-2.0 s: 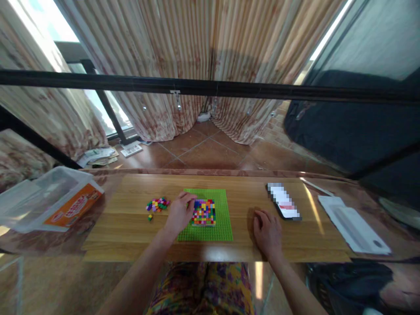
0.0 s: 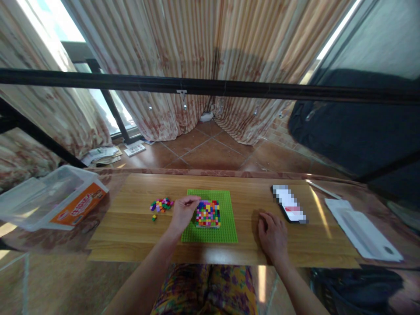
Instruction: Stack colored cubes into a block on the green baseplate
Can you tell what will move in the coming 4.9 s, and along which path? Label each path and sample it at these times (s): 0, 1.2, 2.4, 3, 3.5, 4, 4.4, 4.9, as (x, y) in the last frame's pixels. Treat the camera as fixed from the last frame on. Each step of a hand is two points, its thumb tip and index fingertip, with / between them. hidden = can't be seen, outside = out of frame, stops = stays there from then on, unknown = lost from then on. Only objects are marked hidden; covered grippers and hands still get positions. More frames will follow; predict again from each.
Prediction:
left hand: (199, 201)/(201, 200) (171, 203)/(173, 206) (200, 201)/(206, 200) (199, 202)/(204, 202) (200, 203)/(205, 202) (201, 202)/(202, 195) (199, 200)/(203, 198) (198, 201)/(204, 200)

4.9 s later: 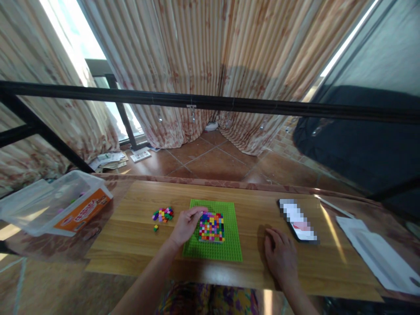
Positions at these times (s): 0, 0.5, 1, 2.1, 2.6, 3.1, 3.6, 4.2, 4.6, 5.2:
small green cube: (156, 229) (156, 229) (156, 229) (154, 231) (161, 225) (197, 213) (207, 214) stops
left hand: (202, 212)/(208, 211) (208, 210)/(212, 209) (208, 210)/(213, 210) (156, 233)/(156, 230) (163, 228)/(166, 223) (199, 213)/(204, 214) (207, 212)/(211, 214) stops

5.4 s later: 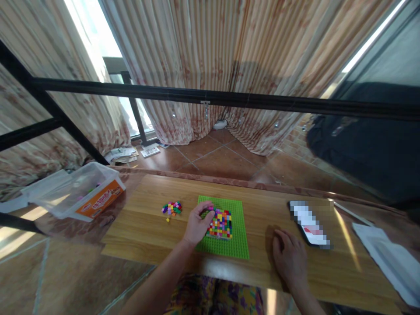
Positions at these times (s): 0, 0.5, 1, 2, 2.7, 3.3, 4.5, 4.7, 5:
small yellow cube: (168, 220) (168, 220) (168, 220) (192, 215) (213, 208) stops
left hand: (213, 213)/(213, 206) (163, 225)/(164, 222) (168, 223)/(170, 223) (200, 210)/(203, 208) (217, 204)/(218, 207) (217, 208)/(218, 211) (212, 206)/(217, 209) (202, 206)/(207, 207) (179, 215)/(180, 213)

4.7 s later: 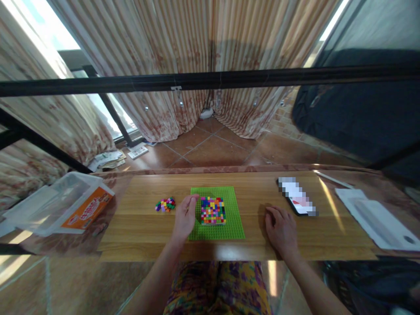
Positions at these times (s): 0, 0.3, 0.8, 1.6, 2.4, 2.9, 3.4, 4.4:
small lavender cube: hidden hidden hidden (163, 211) (191, 206) (198, 202) (212, 199) (211, 199)
left hand: (194, 199)/(199, 198) (172, 211)/(174, 208) (163, 215)/(165, 211) (165, 215)/(167, 216) (196, 209)/(195, 203) (200, 206)/(203, 204) (211, 194)/(215, 196) (211, 197)/(216, 200)

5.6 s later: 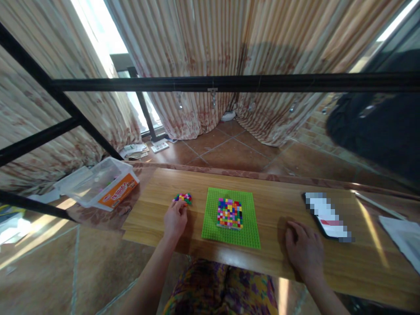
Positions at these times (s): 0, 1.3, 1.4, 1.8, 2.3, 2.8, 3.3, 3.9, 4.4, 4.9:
small orange cube: (179, 202) (233, 203) stops
left hand: (184, 207)/(188, 206) (235, 201)/(238, 206) (235, 201)/(239, 205) (234, 202)/(238, 204) (231, 202)/(238, 196) (233, 198)/(238, 197) (233, 198)/(238, 200) (203, 205)/(206, 201) (182, 205)/(183, 203) (184, 203)/(185, 204)

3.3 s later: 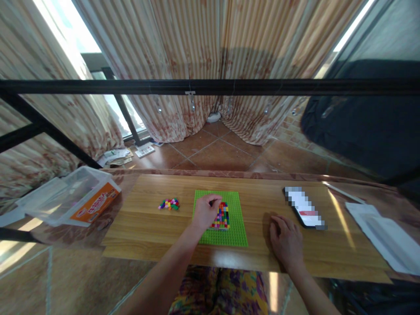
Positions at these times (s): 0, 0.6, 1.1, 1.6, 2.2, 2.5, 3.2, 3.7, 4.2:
small red cube: hidden hidden (166, 210) (167, 208) (203, 205) (222, 203) stops
left hand: (219, 200)/(224, 201) (189, 209)/(193, 206) (168, 212)/(170, 210) (170, 210)/(171, 210) (204, 207)/(207, 205) (222, 203)/(226, 201) (220, 203)/(224, 205) stops

